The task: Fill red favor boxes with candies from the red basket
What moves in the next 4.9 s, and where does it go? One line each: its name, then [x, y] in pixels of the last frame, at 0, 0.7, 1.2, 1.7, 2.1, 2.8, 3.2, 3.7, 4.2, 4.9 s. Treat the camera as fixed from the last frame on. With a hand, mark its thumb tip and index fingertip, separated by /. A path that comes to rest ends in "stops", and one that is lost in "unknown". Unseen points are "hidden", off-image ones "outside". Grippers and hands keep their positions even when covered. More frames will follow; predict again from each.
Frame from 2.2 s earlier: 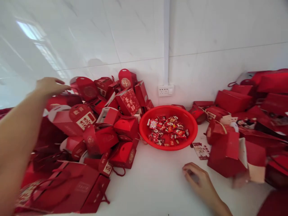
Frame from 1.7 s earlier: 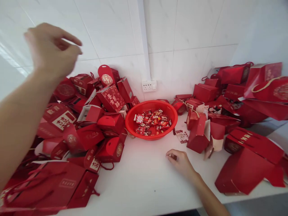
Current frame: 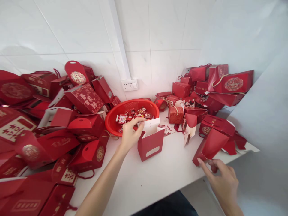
red favor box with oval window: [151, 143] [150, 143] [148, 143] [146, 145] [150, 146] [143, 146] stops
long plain red favor box: [211, 146] [208, 143] [219, 131] [199, 103] stops
left hand: [143, 122]/[146, 121] [139, 124]/[143, 124] [137, 124]/[141, 124] [134, 129]/[138, 128] [139, 133]/[143, 131] [130, 115]/[134, 114] [137, 116]/[146, 112] [141, 110]/[142, 110] [143, 111]/[142, 107] [138, 122]/[140, 118]
right hand: [201, 158]/[208, 166] [190, 150]/[197, 149] [222, 140]/[228, 141] [203, 103]/[207, 100] [167, 115]/[167, 116] [142, 103]/[144, 106] [143, 104]/[144, 106] [143, 104]/[144, 105] [144, 105]/[145, 105] [145, 103]/[148, 104]

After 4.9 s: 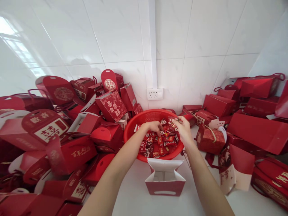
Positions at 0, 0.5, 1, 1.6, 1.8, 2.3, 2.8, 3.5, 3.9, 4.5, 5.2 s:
handful of red wrapped candies: [175, 121] [175, 120] [175, 121] [175, 122] [174, 121] [175, 121] [175, 121] [185, 120] [193, 139] [186, 159] [197, 155]
orange-red wrapped candy: hidden hidden hidden hidden hidden hidden hidden [171, 121] [168, 153] outside outside
small red and gold wrapped candy: hidden hidden hidden hidden hidden hidden [162, 120] [158, 118] [146, 141] [157, 167] hidden
left hand: [159, 137]/[162, 132] [170, 119]/[169, 120] [161, 139]/[163, 134] [156, 139]/[160, 135] [162, 132]/[165, 130] [159, 142]/[163, 137] [169, 125]/[168, 123] [169, 120]/[166, 117] [150, 143]/[156, 138] [160, 171]/[166, 167] outside
right hand: [172, 119]/[175, 120] [172, 117]/[173, 118] [170, 119]/[173, 118] [170, 121]/[174, 119] [169, 121]/[173, 119] [169, 121]/[173, 119] [169, 121]/[171, 120] [176, 119]/[178, 116] [178, 146]/[178, 132] [180, 165]/[168, 161] [183, 159]/[179, 151]

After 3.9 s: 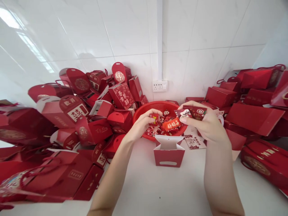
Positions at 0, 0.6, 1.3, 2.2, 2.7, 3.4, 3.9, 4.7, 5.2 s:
handful of red wrapped candies: [191, 113] [185, 130] [193, 125] [196, 125] [184, 122] [175, 120] [173, 127] [173, 139] [171, 139]
orange-red wrapped candy: [171, 125] [178, 169] [199, 210] [167, 143] hidden hidden hidden hidden hidden
small red and gold wrapped candy: [154, 118] [162, 138] hidden hidden hidden hidden hidden hidden hidden
left hand: [157, 119]/[162, 117] [165, 140]/[169, 138] outside [165, 143]/[170, 139] [166, 141]/[166, 133] [166, 144]/[167, 133] [165, 145]/[166, 132] [166, 144]/[166, 144] [165, 151]/[169, 139]
right hand: [179, 118]/[180, 110] [180, 135]/[171, 132] [183, 128]/[180, 123] [187, 127]/[183, 121] [174, 127]/[174, 123] [171, 121]/[171, 119] [172, 122]/[174, 119] [178, 136]/[183, 136] [177, 136]/[175, 135]

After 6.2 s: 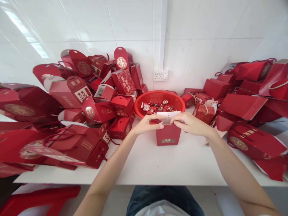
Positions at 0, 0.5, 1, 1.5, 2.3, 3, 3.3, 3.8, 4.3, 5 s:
red favor box with oval window: [168, 133] [169, 132] [168, 131] [168, 133] [168, 133] [166, 135] [164, 138] [128, 107] [70, 58] [81, 49]
left hand: [164, 127]/[167, 120] [164, 128]/[165, 120] [162, 121]/[164, 112] [163, 122]/[165, 124] [163, 124]/[164, 123] [160, 128]/[164, 124] [158, 133]/[163, 128] unknown
right hand: [175, 121]/[172, 129] [180, 115]/[181, 107] [174, 122]/[173, 121] [175, 124]/[173, 120] [176, 123]/[172, 125] [171, 133]/[169, 126] [170, 137]/[168, 126] [176, 132]/[174, 122] [175, 130]/[173, 124] [173, 131]/[171, 128]

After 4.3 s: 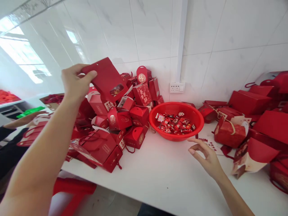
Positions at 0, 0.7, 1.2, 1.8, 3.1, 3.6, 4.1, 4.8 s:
red favor box with oval window: [105, 81] [113, 73] [114, 78] [114, 83] stops
red and white favor box with cartoon couple: [253, 157] [253, 157] [253, 157] [253, 157] [253, 157] [255, 159] [197, 158] [173, 159]
left hand: [94, 73]/[90, 67] [107, 64]/[104, 62] unknown
right hand: [190, 148]/[188, 141] [187, 148]/[185, 145] [185, 149]/[183, 147] [185, 150]/[183, 149] [184, 155]/[182, 153] [250, 195]/[244, 194] [219, 146]/[214, 145] [189, 133]/[190, 143]

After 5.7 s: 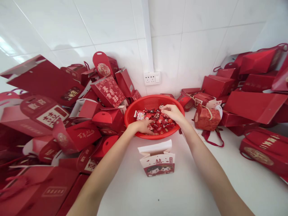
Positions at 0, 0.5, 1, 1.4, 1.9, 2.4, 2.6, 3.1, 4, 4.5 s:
handful of red and white wrapped candies: hidden [162, 110] [159, 111] [160, 112] [161, 111] [160, 111] [162, 111] [165, 107] stops
left hand: [153, 134]/[154, 123] [151, 129]/[157, 125] [156, 115]/[157, 108] [156, 115]/[157, 109] [157, 114]/[158, 111] [157, 115]/[157, 106] [157, 123]/[160, 114] [158, 125]/[158, 122] [157, 132]/[161, 130] [154, 110]/[155, 111]
right hand: [162, 111]/[161, 112] [161, 113]/[160, 114] [157, 117]/[156, 114] [160, 117]/[162, 113] [160, 118]/[163, 114] [158, 117]/[159, 110] [160, 115]/[160, 108] [163, 110]/[163, 108] [163, 107]/[165, 107] [163, 107]/[164, 107]

